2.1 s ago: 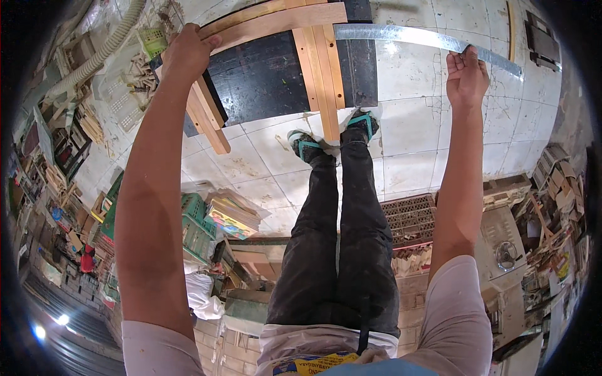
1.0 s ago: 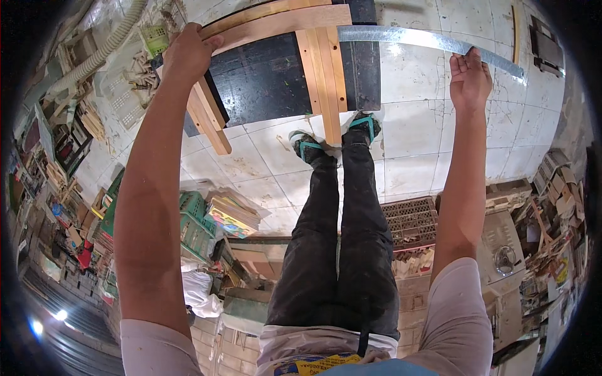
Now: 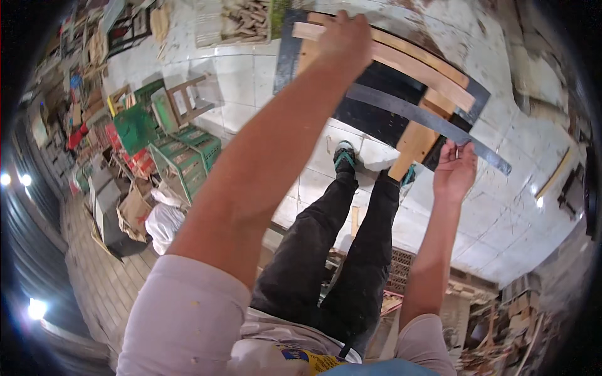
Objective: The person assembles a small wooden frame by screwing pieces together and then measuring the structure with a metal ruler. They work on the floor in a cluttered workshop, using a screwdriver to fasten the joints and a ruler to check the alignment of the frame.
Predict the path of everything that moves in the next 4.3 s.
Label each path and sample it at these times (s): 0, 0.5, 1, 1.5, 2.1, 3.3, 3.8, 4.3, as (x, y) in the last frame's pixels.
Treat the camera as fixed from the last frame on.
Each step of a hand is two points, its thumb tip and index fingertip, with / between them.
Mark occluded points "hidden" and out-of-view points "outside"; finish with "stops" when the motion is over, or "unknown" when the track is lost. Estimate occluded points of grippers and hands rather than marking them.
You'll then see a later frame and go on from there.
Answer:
long metal ruler: (420, 115) (404, 93) (400, 84) (401, 84) (399, 78) (414, 67) (413, 69) (420, 75)
left hand: (363, 42)/(355, 24) (375, 46)/(362, 23) (381, 49)/(366, 26) (377, 43)/(369, 26) (372, 44)/(368, 26) (392, 41)/(384, 22) (392, 54)/(380, 21) (388, 52)/(376, 23)
right hand: (471, 146)/(467, 144) (426, 108)/(426, 112) (438, 123)/(453, 123) (462, 128)/(483, 107) (465, 127)/(482, 108) (469, 122)/(487, 109) (470, 123)/(484, 110) (473, 124)/(490, 112)

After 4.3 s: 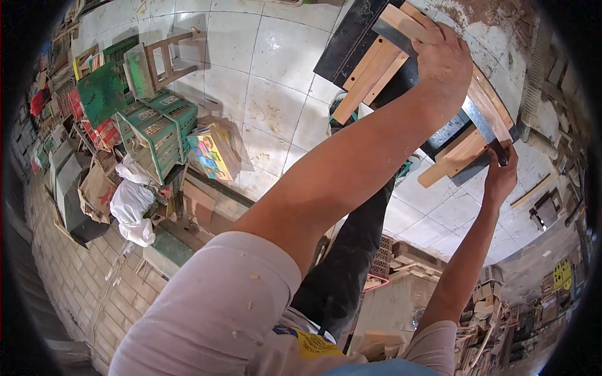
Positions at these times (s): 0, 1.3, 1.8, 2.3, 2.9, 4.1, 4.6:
long metal ruler: (455, 89) (445, 82) (441, 78) stops
left hand: (452, 68)/(450, 36) (386, 34)/(366, 28) (391, 41)/(366, 32) (393, 40)/(370, 35) (383, 37)/(371, 35) stops
right hand: (492, 149)/(508, 144) (505, 152)/(521, 152) (461, 89)/(477, 70) stops

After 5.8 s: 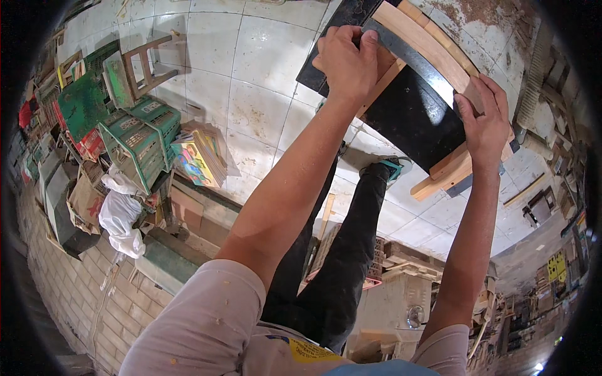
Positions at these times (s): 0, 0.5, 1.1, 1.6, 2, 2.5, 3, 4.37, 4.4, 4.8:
left hand: (373, 36)/(361, 35) (373, 35)/(359, 36) (374, 35)/(359, 35) (375, 34)/(365, 27) (376, 37)/(367, 27) (374, 35)/(365, 27) (374, 35)/(364, 27) (376, 37)/(366, 18) stops

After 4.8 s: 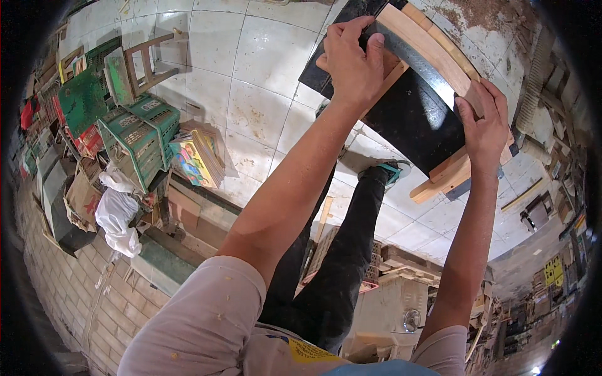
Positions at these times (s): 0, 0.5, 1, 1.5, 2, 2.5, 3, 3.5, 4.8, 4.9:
long metal ruler: (440, 87) (441, 88) (440, 87) (440, 87) (440, 90) (442, 93) (447, 101) (437, 100) (431, 99) (431, 99)
left hand: (379, 39)/(370, 21) (378, 39)/(367, 21) (379, 41)/(371, 22) (378, 41)/(371, 22) (387, 48)/(349, 20) (399, 87)/(388, 47) (440, 65)/(436, 35) (432, 63)/(425, 29) (427, 53)/(429, 27) (430, 50)/(431, 27)

